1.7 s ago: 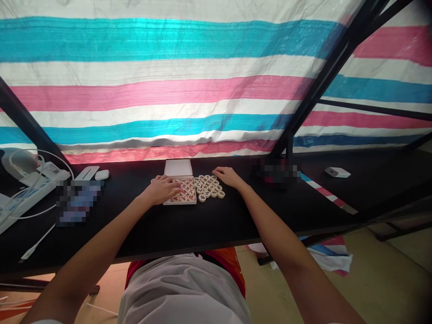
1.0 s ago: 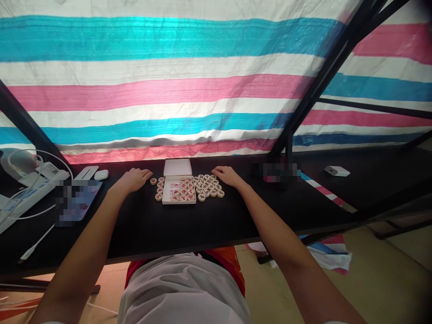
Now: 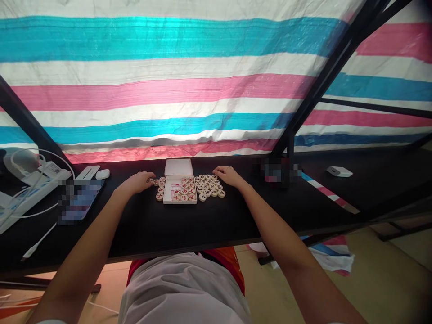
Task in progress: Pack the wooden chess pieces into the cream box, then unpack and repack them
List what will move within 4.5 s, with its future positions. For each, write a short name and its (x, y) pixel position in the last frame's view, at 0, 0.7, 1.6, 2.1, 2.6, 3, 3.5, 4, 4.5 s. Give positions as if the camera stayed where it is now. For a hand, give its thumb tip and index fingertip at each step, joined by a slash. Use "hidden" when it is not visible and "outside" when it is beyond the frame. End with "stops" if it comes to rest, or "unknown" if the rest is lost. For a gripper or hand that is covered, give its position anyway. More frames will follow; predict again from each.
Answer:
left hand: (153, 182)/(155, 178) (155, 183)/(158, 178) (158, 184)/(158, 181) (159, 185)/(154, 184) (159, 186)/(154, 186) (158, 182)/(153, 185) (158, 180)/(155, 183) (179, 192)/(179, 193) (181, 192)/(180, 194)

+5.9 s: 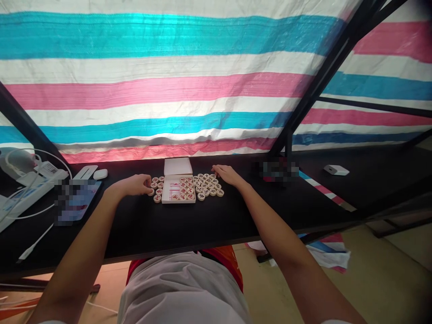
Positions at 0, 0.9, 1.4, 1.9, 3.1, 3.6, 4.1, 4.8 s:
round wooden chess piece with red character: (174, 197) (174, 197) (174, 196) (173, 194) (150, 197) stops
left hand: (153, 193)/(148, 189) (158, 199)/(150, 192) (177, 196)/(176, 200) (178, 197)/(177, 196) (148, 205)/(152, 197) (192, 206)/(192, 199) (188, 204)/(189, 200) (187, 203)/(188, 204)

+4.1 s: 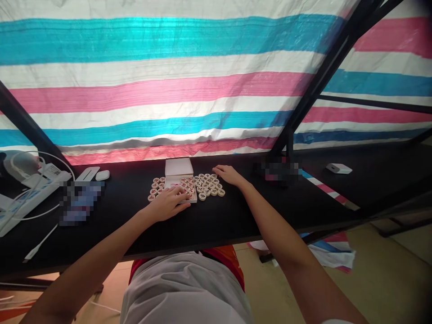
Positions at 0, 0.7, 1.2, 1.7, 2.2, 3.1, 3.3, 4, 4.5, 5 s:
round wooden chess piece with red character: (184, 191) (182, 191) (166, 182) (145, 179) (148, 180) (149, 182) (149, 182) (149, 182) hidden hidden
left hand: (189, 204)/(190, 201) (188, 203)/(189, 204) (171, 183)/(174, 184) (145, 179)/(148, 178) (148, 180)/(151, 180) stops

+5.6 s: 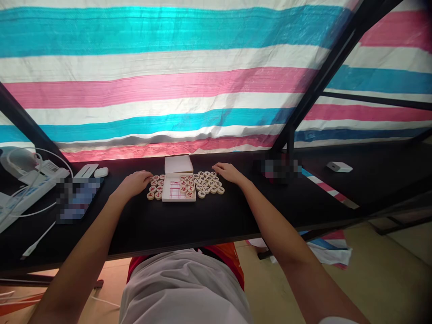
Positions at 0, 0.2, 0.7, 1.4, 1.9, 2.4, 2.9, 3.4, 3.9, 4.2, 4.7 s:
round wooden chess piece with red character: (184, 193) (184, 193) (184, 193) (182, 191) (140, 182) (144, 183) stops
left hand: (150, 178)/(154, 179) (151, 178)/(153, 180) (178, 190)/(183, 192) (183, 193)/(183, 192) (142, 183)/(142, 181) (148, 186)/(148, 181) (146, 189)/(148, 176) (144, 194)/(147, 179) (149, 190)/(148, 180) (144, 194)/(145, 177) (149, 203)/(153, 176)

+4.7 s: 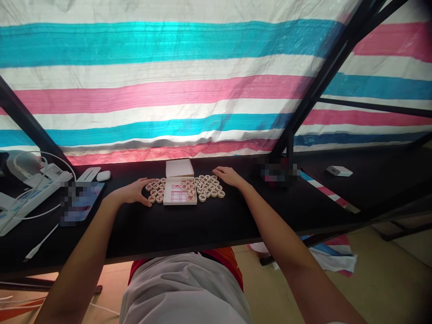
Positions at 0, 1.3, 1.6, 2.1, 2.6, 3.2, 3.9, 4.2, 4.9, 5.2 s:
round wooden chess piece with red character: (184, 187) (184, 187) (184, 187) (184, 186) (183, 189) (142, 203) (148, 195) stops
left hand: (151, 206)/(154, 179) (163, 189)/(163, 178) (186, 195)/(188, 192) (183, 189)/(187, 189) (184, 189)/(187, 187) (143, 207)/(142, 206) (148, 207)/(150, 197) (150, 207)/(153, 196) (155, 209)/(158, 199) (155, 210)/(158, 198)

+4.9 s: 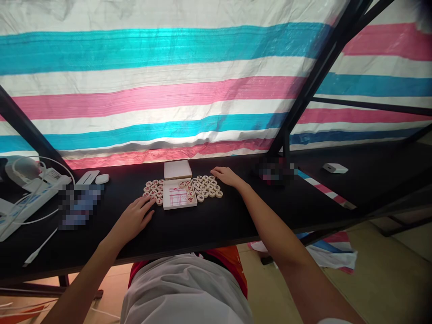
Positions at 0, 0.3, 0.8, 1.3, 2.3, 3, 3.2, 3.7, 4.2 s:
left hand: (153, 211)/(157, 200) (154, 211)/(157, 200) (158, 214)/(161, 201) (160, 216)/(164, 203) (178, 216)/(181, 209) (194, 198)/(193, 200) (195, 201)/(197, 200) (195, 202)/(195, 201) (196, 203)/(193, 203)

